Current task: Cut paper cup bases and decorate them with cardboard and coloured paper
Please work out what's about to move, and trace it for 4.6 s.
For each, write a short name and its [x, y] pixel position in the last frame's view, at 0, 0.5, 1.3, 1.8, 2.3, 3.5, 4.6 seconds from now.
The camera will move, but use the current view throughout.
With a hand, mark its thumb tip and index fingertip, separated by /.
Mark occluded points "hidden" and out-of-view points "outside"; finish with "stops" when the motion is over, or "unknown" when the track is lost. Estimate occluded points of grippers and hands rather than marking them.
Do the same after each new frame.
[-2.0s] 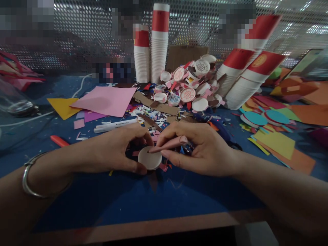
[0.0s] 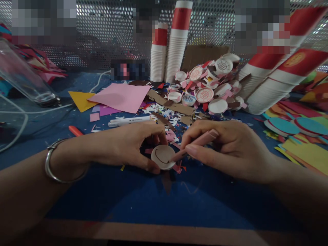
right hand: [185, 148]/[182, 150] [182, 145]/[177, 144] [180, 154]/[176, 153] [182, 152]/[177, 151] [183, 148]/[177, 147] [181, 152]/[178, 153] [184, 154]/[180, 154]

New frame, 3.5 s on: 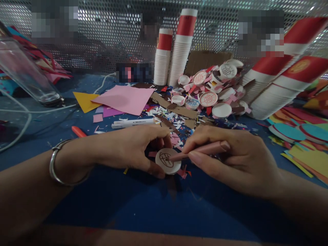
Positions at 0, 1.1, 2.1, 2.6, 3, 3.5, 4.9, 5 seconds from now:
pinkish-brown marker: [199, 152] [199, 153] [199, 149] [193, 155] [194, 154] [190, 155] [203, 146] [200, 148]
right hand: [189, 156]/[185, 156] [191, 158]/[187, 157] [189, 153]/[184, 150] [184, 160]/[177, 157] [186, 158]/[178, 157] [183, 158]/[179, 159] [191, 141]/[194, 158] [191, 141]/[193, 156]

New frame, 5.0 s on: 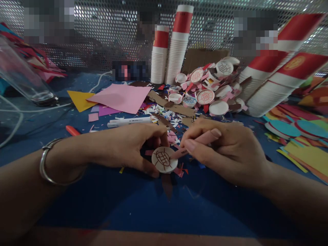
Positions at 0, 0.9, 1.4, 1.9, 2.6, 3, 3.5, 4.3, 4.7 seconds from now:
white paper cup base with brown tabs: [165, 159] [165, 159] [164, 159] [164, 159] [164, 159] [158, 149] [158, 119] [169, 121] [176, 125]
pinkish-brown marker: [195, 145] [196, 144] [200, 148] [194, 151] [195, 146] [210, 120] [183, 146] [175, 153] [175, 153]
left hand: [159, 176]/[165, 150] [159, 174]/[165, 151] [157, 173]/[164, 151] [157, 173]/[161, 153] [157, 172]/[161, 153] [153, 163]/[157, 141] [157, 133]/[154, 107] [166, 132]/[168, 107] [176, 138]/[171, 95]
right hand: [186, 139]/[189, 154] [187, 141]/[187, 153] [189, 145]/[194, 158] [185, 150]/[185, 159] [185, 147]/[185, 152] [201, 121]/[195, 121] [177, 151]/[180, 143] [180, 134]/[176, 126] [181, 131]/[179, 128]

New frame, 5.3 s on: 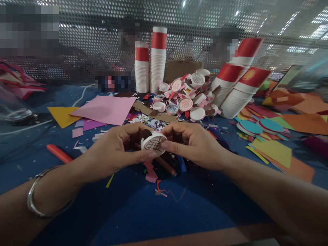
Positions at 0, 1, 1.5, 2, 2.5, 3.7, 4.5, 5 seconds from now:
white paper cup base with brown tabs: [154, 143] [141, 127] [158, 113] [207, 88] hidden hidden hidden hidden
plain teal paper turtle: [251, 127] [251, 127] [251, 127] [251, 127] [247, 129] [251, 123] [157, 136] [159, 136]
left hand: [159, 153]/[159, 140] [146, 122]/[150, 120] [142, 120]/[138, 112] [142, 119]/[138, 115] [146, 127]/[144, 127] [143, 135]/[143, 138] [152, 134]/[151, 134] [155, 134]/[155, 128]
right hand: [159, 147]/[158, 142] [159, 145]/[161, 145] [167, 123]/[175, 131] [206, 77]/[204, 84] [240, 122]/[244, 126] [239, 122]/[249, 112] [163, 139]/[165, 119] [176, 130]/[173, 122]

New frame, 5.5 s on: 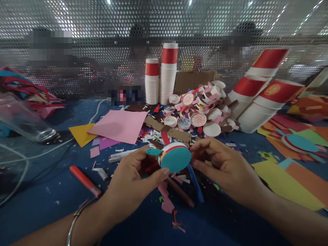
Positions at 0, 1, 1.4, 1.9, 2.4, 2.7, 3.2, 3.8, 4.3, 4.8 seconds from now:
plain teal paper turtle: [175, 158] [186, 168] [177, 154] [178, 154] [179, 156] [179, 157] [177, 159] [161, 145] [178, 180] [190, 193]
left hand: [172, 168]/[169, 158] [171, 171]/[171, 168] [168, 159]/[163, 155] [166, 154]/[164, 156] [167, 155]/[166, 158] [167, 154]/[163, 157] [167, 157]/[164, 158] [152, 143]/[150, 142] [173, 171]/[170, 165] [185, 186]/[186, 195]
right hand: [191, 160]/[191, 153] [197, 155]/[196, 161] [191, 160]/[190, 162] [190, 164]/[194, 168] [189, 161]/[195, 173] [189, 161]/[196, 173] [187, 162]/[193, 173] [187, 161]/[192, 173] [192, 156]/[190, 152] [192, 161]/[195, 169]

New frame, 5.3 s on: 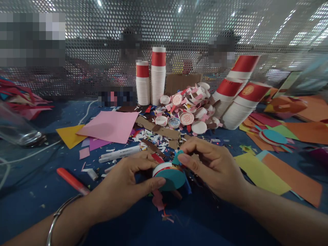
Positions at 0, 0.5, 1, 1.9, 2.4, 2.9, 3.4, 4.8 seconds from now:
plain teal paper turtle: [170, 178] [170, 179] [163, 167] [152, 154] [152, 154] [152, 156] [150, 155] hidden
teal paper turtle with drawn shell: [274, 137] [274, 137] [274, 137] [273, 135] [272, 134] [250, 138] [201, 148] [162, 148]
left hand: [170, 179]/[179, 182] [169, 179]/[175, 184] [163, 166]/[164, 169] [152, 151]/[154, 149] [152, 151]/[152, 151] [154, 152]/[151, 150] [148, 153]/[137, 137] [153, 153]/[151, 151]
right hand: [179, 156]/[183, 163] [179, 154]/[182, 162] [181, 146]/[182, 151] [226, 135]/[229, 137] [259, 132]/[265, 131] unknown

